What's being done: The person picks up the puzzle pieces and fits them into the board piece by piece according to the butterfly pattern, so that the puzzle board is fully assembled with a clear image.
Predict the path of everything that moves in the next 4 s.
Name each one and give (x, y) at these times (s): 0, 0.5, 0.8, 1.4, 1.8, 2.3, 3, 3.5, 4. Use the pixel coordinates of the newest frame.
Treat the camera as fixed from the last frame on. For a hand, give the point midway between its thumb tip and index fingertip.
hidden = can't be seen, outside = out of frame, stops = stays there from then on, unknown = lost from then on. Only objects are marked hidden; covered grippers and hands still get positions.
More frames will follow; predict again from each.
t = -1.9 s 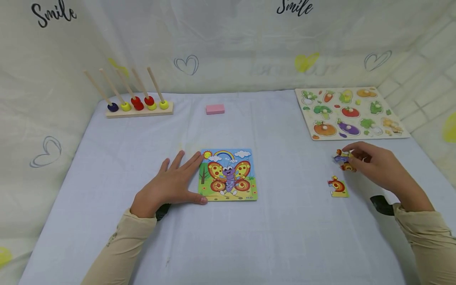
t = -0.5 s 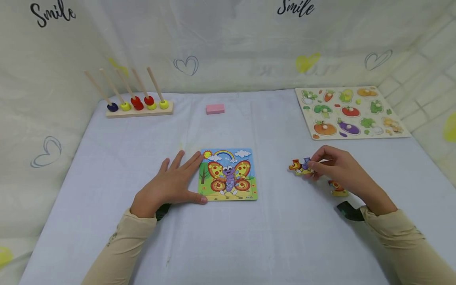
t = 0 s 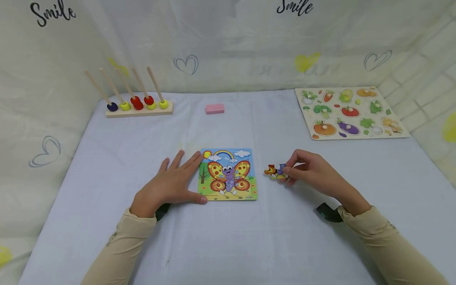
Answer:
purple butterfly body puzzle piece: (277, 172) (253, 180) (242, 182) (226, 186) stops
right hand: (292, 171) (268, 177) (255, 178) (241, 184) (240, 185) (240, 187) (240, 191) (241, 189) (263, 179)

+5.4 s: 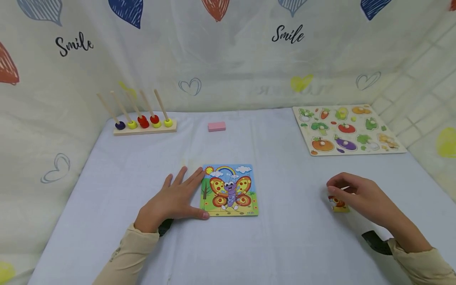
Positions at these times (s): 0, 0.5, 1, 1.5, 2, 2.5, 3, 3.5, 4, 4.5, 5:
red and yellow wing puzzle piece: (338, 203) (338, 203) (338, 202) (339, 202) (339, 203) (340, 202) (339, 202) (336, 204) (324, 201) (304, 198) (276, 198)
right hand: (334, 189) (343, 196) (345, 208) (344, 214) (344, 213) (344, 213) (343, 198) (340, 200) (332, 195) (311, 192) (285, 194)

